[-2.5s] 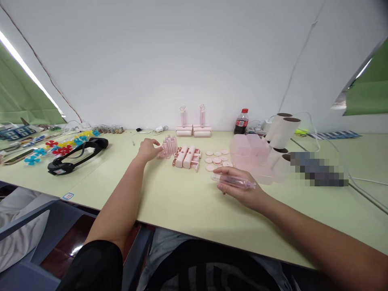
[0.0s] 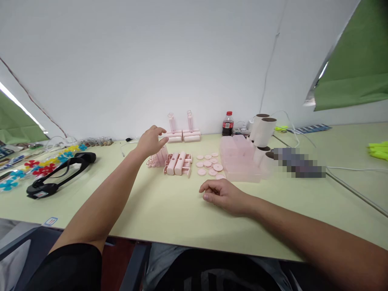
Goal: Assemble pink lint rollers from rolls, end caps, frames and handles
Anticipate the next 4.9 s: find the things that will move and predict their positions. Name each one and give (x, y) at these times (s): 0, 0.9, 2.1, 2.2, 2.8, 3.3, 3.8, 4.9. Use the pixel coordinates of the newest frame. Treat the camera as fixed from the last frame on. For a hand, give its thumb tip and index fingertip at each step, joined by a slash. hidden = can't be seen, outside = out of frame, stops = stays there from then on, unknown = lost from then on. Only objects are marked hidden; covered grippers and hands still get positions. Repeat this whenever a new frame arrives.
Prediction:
translucent pink roller cover: (192, 138) (192, 137) (234, 152) (232, 153) (222, 158) (255, 159) (254, 161) (251, 159)
white lint roll: hidden hidden (231, 152) (229, 153) (220, 158) (207, 140) stops
pink roller frame: (192, 133) (193, 132) (220, 150) (218, 152) (208, 160) (196, 144) stops
clear pink handle tube: (190, 124) (190, 123) (198, 147) (198, 150) (197, 161) (186, 151) stops
pink handle plug with hanging loop: (189, 113) hidden (176, 145) (178, 148) hidden hidden hidden hidden
left hand: (167, 138)/(166, 133) (188, 124)/(190, 117) (175, 142)/(174, 144) (182, 149)/(179, 143) (195, 162)/(199, 158) (190, 155)/(190, 149) stops
right hand: (202, 197)/(201, 196) (201, 203)/(198, 200) (228, 157)/(226, 152) (225, 157)/(226, 156) (222, 157)/(222, 140) (246, 158)/(251, 151) (243, 158)/(249, 155) (240, 143)/(242, 144)

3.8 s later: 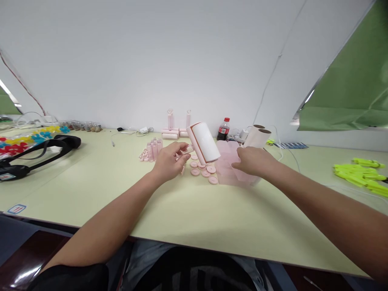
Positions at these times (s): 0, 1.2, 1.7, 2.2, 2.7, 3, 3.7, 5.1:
translucent pink roller cover: (244, 167) (242, 165) (233, 162) hidden hidden hidden hidden hidden
white lint roll: (207, 142) (205, 141) (204, 140) (205, 142) (216, 158) (213, 169) (208, 175) (222, 165)
pink roller frame: (196, 145) (195, 144) (195, 144) (195, 145) (207, 161) (207, 159) (206, 172) (224, 172)
clear pink handle tube: (186, 151) (185, 151) (185, 150) (186, 151) (197, 164) (198, 169) (200, 184) (210, 175)
round pink end cap: hidden hidden hidden hidden hidden hidden (197, 167) (222, 155)
pink handle plug with hanging loop: hidden hidden hidden hidden hidden hidden (171, 188) (179, 180)
left hand: (187, 155)/(189, 148) (186, 154)/(188, 147) (186, 153)/(187, 147) (187, 154)/(188, 148) (197, 168)/(198, 159) (206, 163)/(206, 155) (195, 175)/(201, 168) (198, 162)/(201, 159)
right hand: (235, 164)/(241, 161) (234, 149)/(236, 150) (216, 153)/(214, 147) unknown

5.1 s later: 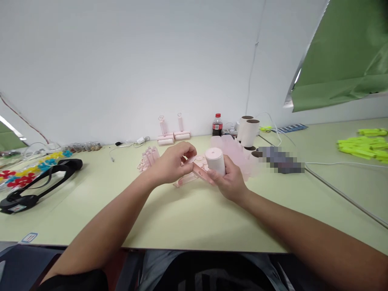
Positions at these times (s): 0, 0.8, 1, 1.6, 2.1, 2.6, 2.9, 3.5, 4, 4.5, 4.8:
white lint roll: (216, 162) (220, 158) (217, 160) (205, 170) (205, 176) (205, 178) (204, 177) (210, 173) (206, 178) (187, 162) (189, 163)
pink roller frame: (202, 174) (195, 191) stops
clear pink handle tube: (186, 180) (185, 186) (181, 189) stops
round pink end cap: (214, 153) (218, 147) (215, 149) (195, 165) (194, 174) (194, 177) (192, 174) (193, 165) hidden hidden hidden
pink handle plug with hanging loop: (176, 185) hidden hidden (164, 189) hidden hidden hidden hidden hidden hidden hidden
left hand: (191, 164)/(193, 161) (198, 173)/(199, 176) (198, 177)/(197, 179) (190, 164)/(194, 159) (193, 178)/(195, 170) (193, 182)/(198, 175) (191, 179)/(198, 170) (193, 172)/(191, 164) (199, 176)/(197, 156) (181, 153)/(174, 147) (183, 155)/(176, 149)
right hand: (206, 171)/(210, 164) (212, 165)/(216, 163) (210, 166)/(213, 164) (201, 177)/(199, 170) (204, 183)/(198, 173) (204, 186)/(196, 176) (202, 185)/(196, 174) (206, 174)/(201, 171) (202, 178)/(201, 181) (206, 164)/(203, 162) (204, 171)/(206, 158)

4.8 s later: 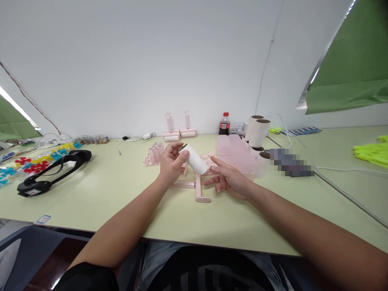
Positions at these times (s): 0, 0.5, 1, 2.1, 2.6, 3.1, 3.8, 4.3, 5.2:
white lint roll: (195, 159) (198, 158) (197, 159) (198, 157) (196, 154) (216, 159) (269, 137) (267, 139) (266, 138)
left hand: (190, 151)/(183, 145) (191, 151)/(183, 145) (191, 150)/(184, 146) (193, 152)/(185, 147) (188, 149)/(181, 146) (207, 170)/(205, 161) (205, 169)/(204, 168) (205, 170)/(206, 171) (191, 191)/(192, 188)
right hand: (209, 168)/(211, 156) (209, 168)/(205, 157) (210, 167)/(203, 160) (213, 168)/(211, 162) (206, 172)/(209, 155) (220, 159)/(222, 154) (263, 132)/(275, 134) (259, 134)/(273, 131) (258, 140)/(263, 137)

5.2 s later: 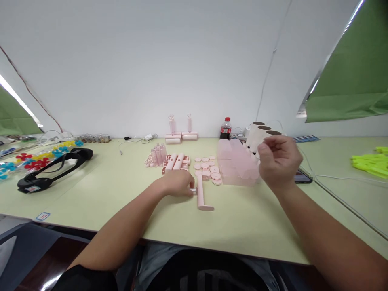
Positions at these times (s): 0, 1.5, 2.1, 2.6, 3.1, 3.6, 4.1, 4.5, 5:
pink roller frame: (201, 194) (203, 199) (208, 161) (181, 140) (189, 154) (185, 165) stops
clear pink handle tube: (193, 191) hidden (179, 156) (171, 152) (166, 148) (165, 147) (163, 146) (187, 167) (188, 159)
pink handle plug with hanging loop: hidden hidden hidden hidden hidden hidden hidden (194, 177) (202, 173)
left hand: (191, 194)/(192, 190) (210, 204)/(207, 189) (187, 159)/(188, 154) (187, 154)/(181, 157) (172, 155)/(174, 149) (172, 153)/(173, 149) (171, 149)/(170, 149) (184, 143)/(187, 153) (203, 162)/(194, 178)
right hand: (259, 146)/(264, 143) (205, 199)/(207, 209) (206, 158)/(205, 159) (187, 139)/(183, 141) (185, 150)/(189, 146) (181, 160)/(186, 155) (189, 158)/(187, 151) (188, 183)/(191, 181) (201, 176)/(204, 189)

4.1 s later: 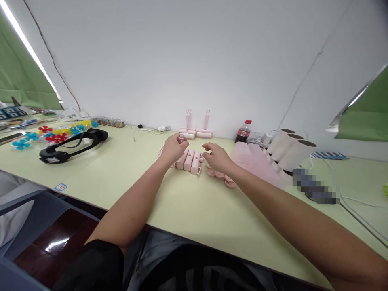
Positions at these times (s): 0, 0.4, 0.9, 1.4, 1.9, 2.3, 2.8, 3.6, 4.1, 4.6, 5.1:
clear pink handle tube: (181, 139) (205, 164) (206, 156) (205, 157) (202, 158) (186, 145) (170, 157) (171, 157) (171, 157) (171, 150) (170, 153)
pink handle plug with hanging loop: hidden (210, 175) (219, 173) (218, 175) (215, 175) (209, 185) (204, 186) stops
left hand: (187, 143)/(186, 143) (206, 138)/(205, 150) (222, 162)/(209, 176) (219, 167)/(208, 177) (216, 165)/(206, 174) (201, 152)/(193, 157) (170, 167)/(164, 166) (172, 169)/(165, 166) (170, 168)/(165, 165) (172, 157)/(164, 154) (170, 166)/(164, 162)
right hand: (204, 155)/(201, 148) (203, 180)/(204, 179) (217, 175)/(218, 189) (213, 179)/(215, 191) (213, 181)/(215, 192) (208, 189)/(212, 197) (205, 192)/(213, 199) stops

